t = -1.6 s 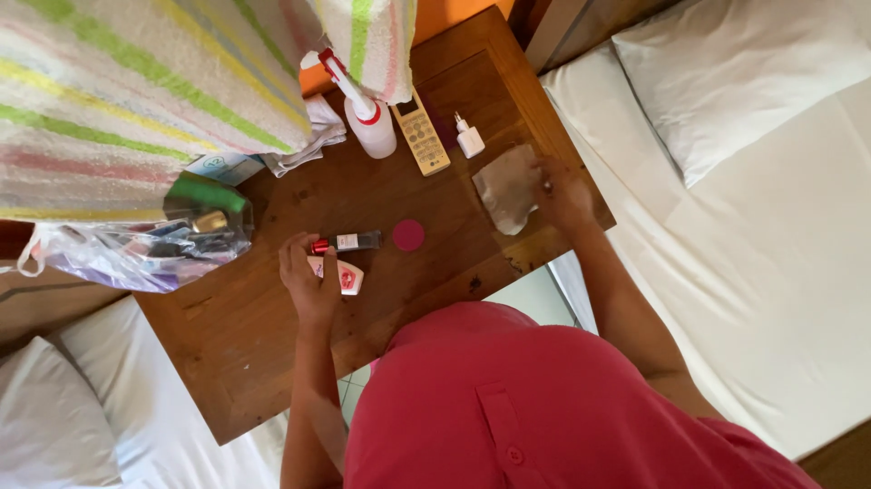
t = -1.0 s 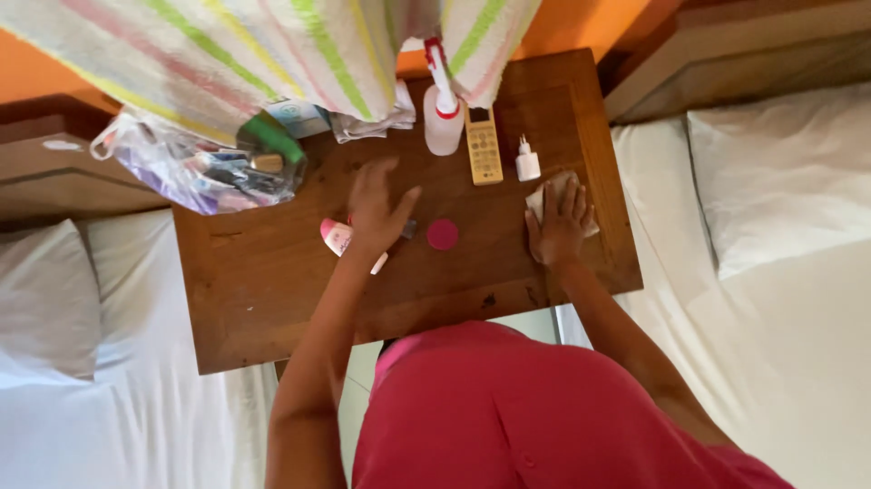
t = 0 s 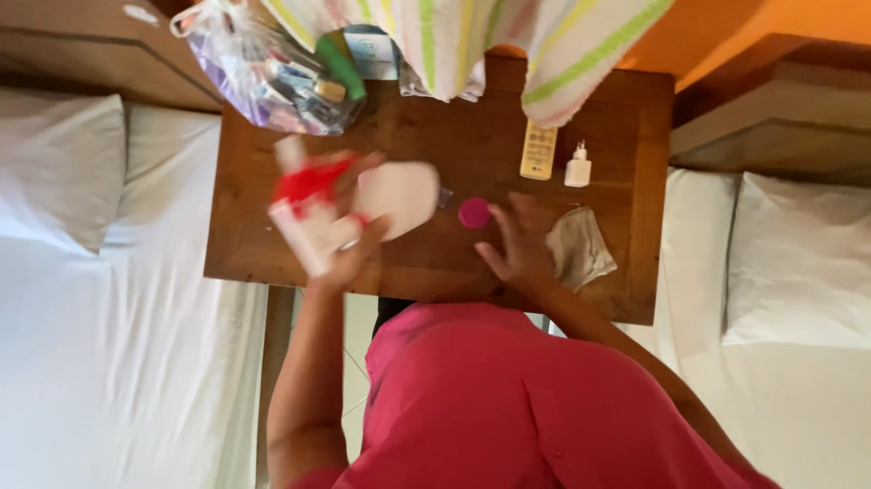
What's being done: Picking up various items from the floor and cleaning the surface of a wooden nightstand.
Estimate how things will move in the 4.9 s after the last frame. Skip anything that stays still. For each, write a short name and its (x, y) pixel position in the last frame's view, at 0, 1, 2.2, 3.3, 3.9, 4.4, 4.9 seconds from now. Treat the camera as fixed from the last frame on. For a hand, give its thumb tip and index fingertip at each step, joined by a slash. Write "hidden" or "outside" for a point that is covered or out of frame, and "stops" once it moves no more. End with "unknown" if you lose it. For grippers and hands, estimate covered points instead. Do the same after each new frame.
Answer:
white spray bottle with red trigger: (365, 204) outside (280, 262) (244, 260) (78, 314) (3, 315) (2, 347)
small grayish wiping cloth: (581, 247) (581, 247) (559, 241) (568, 239) (468, 227) (341, 249) (324, 259)
pink and white lotion bottle: (353, 210) (314, 223) (434, 155) stops
small dark bottle with red cap: (442, 197) (288, 220) (461, 160) stops
left hand: (389, 220)/(349, 164) (166, 311)/(126, 268) (348, 244)/(345, 247) (323, 239)/(322, 232) (214, 289)/(215, 273) (157, 300)/(159, 281) (135, 333)/(131, 316)
right hand: (481, 244)/(498, 205) (337, 243)/(338, 202) (505, 226)/(532, 198) (504, 244)/(538, 216) (406, 233)/(412, 209) (289, 251)/(275, 229) (254, 253)/(249, 233)

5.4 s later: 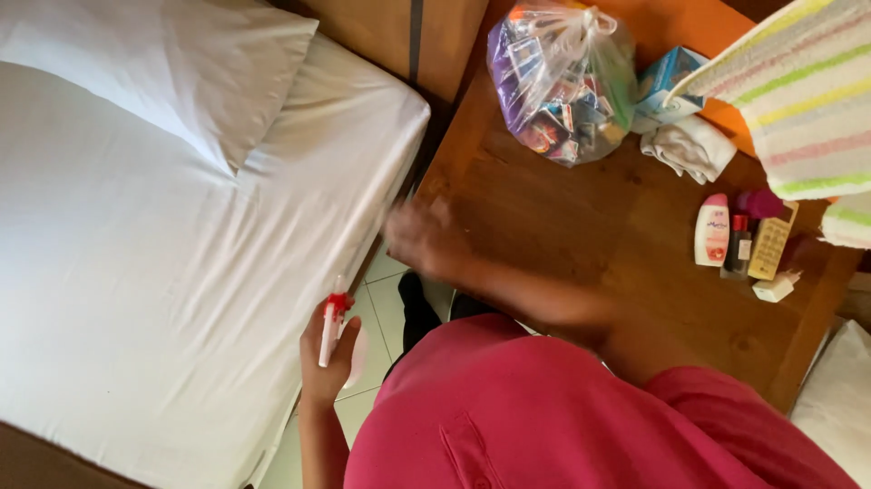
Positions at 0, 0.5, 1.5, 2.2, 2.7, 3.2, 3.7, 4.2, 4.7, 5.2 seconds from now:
white spray bottle with red trigger: (344, 342) (343, 346) (426, 298) (388, 347) (360, 363) (348, 366) (343, 351) (368, 334) (382, 335) (394, 324)
small grayish wiping cloth: (406, 228) (424, 149) (549, 235) (428, 232) (437, 292) (434, 125) (429, 221) (498, 192) (621, 182) (604, 233)
left hand: (356, 320)/(347, 298) (352, 322)/(342, 298) (457, 264)/(447, 259) (399, 317)/(392, 299) (364, 333)/(360, 317) (354, 337)/(348, 317) (349, 325)/(342, 303) (382, 314)/(376, 287) (399, 312)/(400, 286) (408, 306)/(410, 279)
right hand: (407, 240)/(393, 220) (416, 174)/(409, 148) (539, 257)/(545, 228) (431, 250)/(416, 232) (446, 305)/(428, 283) (431, 151)/(424, 125) (433, 245)/(425, 218) (493, 222)/(494, 193) (604, 202)/(620, 189) (575, 255)/(585, 228)

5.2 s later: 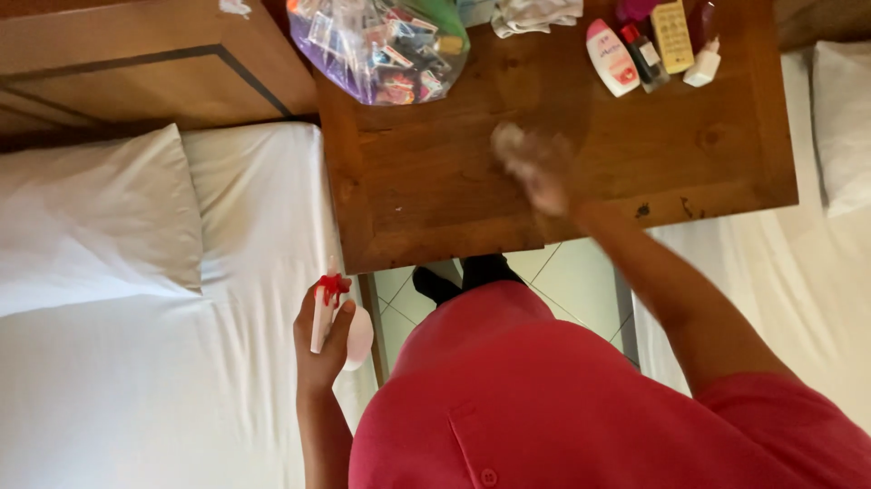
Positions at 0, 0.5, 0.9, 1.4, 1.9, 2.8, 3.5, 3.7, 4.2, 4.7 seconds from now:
white spray bottle with red trigger: (343, 326) (355, 315) (384, 311) (462, 291) (567, 225) (554, 187) (562, 173) (541, 195) (524, 135) (567, 63)
small grayish wiping cloth: (513, 147) (496, 203) (568, 139) (682, 116) (649, 167) outside (628, 167) (584, 160) (554, 93) (748, 117)
left hand: (346, 303)/(339, 278) (366, 291)/(358, 263) (394, 284)/(387, 259) (484, 262)/(471, 237) (599, 197)/(581, 172) (571, 153)/(559, 131) (595, 147)/(577, 121) (568, 164)/(552, 138) (558, 117)/(525, 87) (596, 73)/(566, 17)
right hand: (499, 182)/(494, 152) (499, 220)/(489, 200) (553, 168)/(565, 142) (649, 142)/(658, 117) (647, 202)/(638, 172) outside (647, 195)/(630, 163) (605, 179)/(584, 159) (565, 123)/(553, 94) (710, 147)/(722, 119)

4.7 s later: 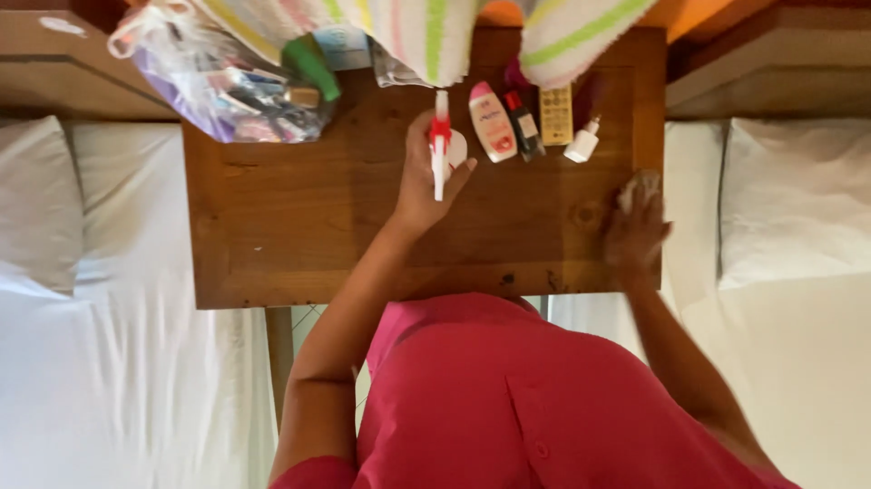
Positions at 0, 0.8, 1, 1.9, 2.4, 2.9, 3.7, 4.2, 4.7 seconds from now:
white spray bottle with red trigger: (446, 149) (423, 145) stops
small grayish wiping cloth: (640, 194) (584, 181) (489, 230) (366, 194) (305, 119) (222, 83) (193, 62) (211, 54) (225, 61)
clear plastic bag of toiletries: (234, 82) (234, 82) (234, 82) (232, 99) (56, 213) (28, 278) (22, 252) (39, 250) (62, 252)
left hand: (471, 164)/(437, 113) (403, 184)/(357, 129) (349, 189)/(320, 155) (221, 58)/(213, 64) (29, 195)/(47, 211) outside outside outside/(7, 292) outside/(23, 284)
right hand: (607, 217)/(618, 192) (562, 216)/(562, 186) (503, 253)/(495, 225) (374, 220)/(362, 189) (311, 149)/(298, 115) (245, 115)/(222, 97) (212, 93)/(188, 67) (225, 80)/(205, 49) (241, 89)/(223, 58)

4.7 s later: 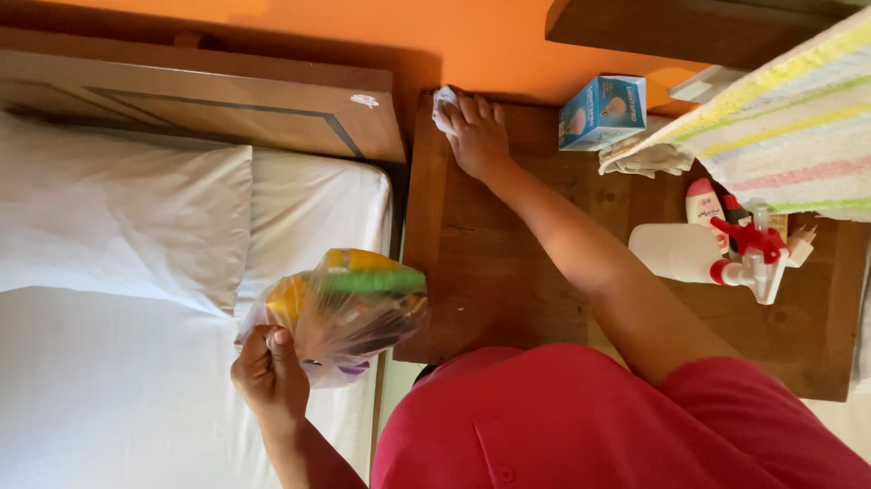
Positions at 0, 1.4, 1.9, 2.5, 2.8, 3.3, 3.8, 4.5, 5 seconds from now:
white spray bottle with red trigger: (691, 254) (691, 254) (691, 254) (691, 254) (691, 254) (691, 254) (691, 254) (668, 247) (569, 325)
small grayish wiping cloth: (445, 109) (568, 173) (581, 183) (559, 181) (423, 273) (556, 272) (684, 260) (746, 250) (766, 253)
clear plastic bag of toiletries: (340, 315) (482, 177) (513, 123) (487, 131) stops
left hand: (278, 327)/(289, 343) (464, 112)/(439, 135) (511, 34)/(488, 46) (423, 173)/(400, 142) (351, 260)/(334, 247) (462, 272)/(456, 264) (673, 273)/(671, 238) (689, 230)/(694, 199) (620, 289)/(600, 287)
right hand: (452, 137)/(445, 106) (558, 200)/(566, 173) (571, 213)/(576, 184) (551, 210)/(553, 181) (439, 290)/(422, 271) (552, 296)/(543, 276) (635, 305)/(637, 280) (737, 270)/(749, 245) (752, 275)/(767, 248)

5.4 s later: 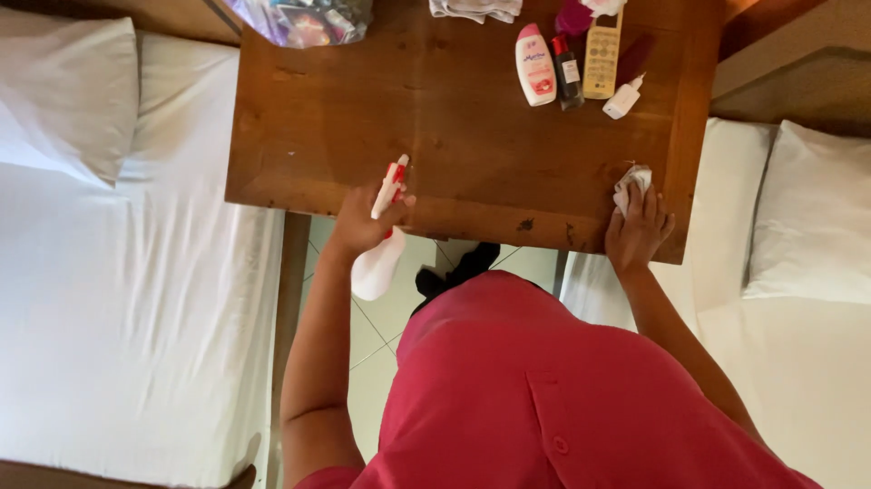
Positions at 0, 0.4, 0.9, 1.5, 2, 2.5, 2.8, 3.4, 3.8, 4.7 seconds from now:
white spray bottle with red trigger: (380, 244) (369, 283) (329, 348) (304, 434) (300, 404) (305, 394) (307, 389) (304, 396) (295, 404) (253, 435)
small grayish wiping cloth: (631, 189) (568, 222) (407, 267) (331, 282) (397, 230) (453, 113) (393, 230) (403, 139) (432, 123) (310, 198)
left hand: (408, 201)/(401, 196) (389, 237)/(382, 235) (327, 328)/(320, 308) (274, 426)/(262, 403) (284, 396)/(266, 374) (297, 385)/(277, 362) (300, 379)/(279, 359) (294, 389)/(270, 369) (290, 396)/(259, 375) (232, 435)/(203, 418)
right hand: (616, 213)/(632, 184) (559, 246)/(567, 216) (425, 285)/(406, 267) (353, 279)/(325, 269) (411, 247)/(388, 228) (459, 145)/(450, 121) (411, 233)/(387, 218) (413, 168)/(398, 146) (443, 151)/(433, 132) (330, 224)/(307, 209)

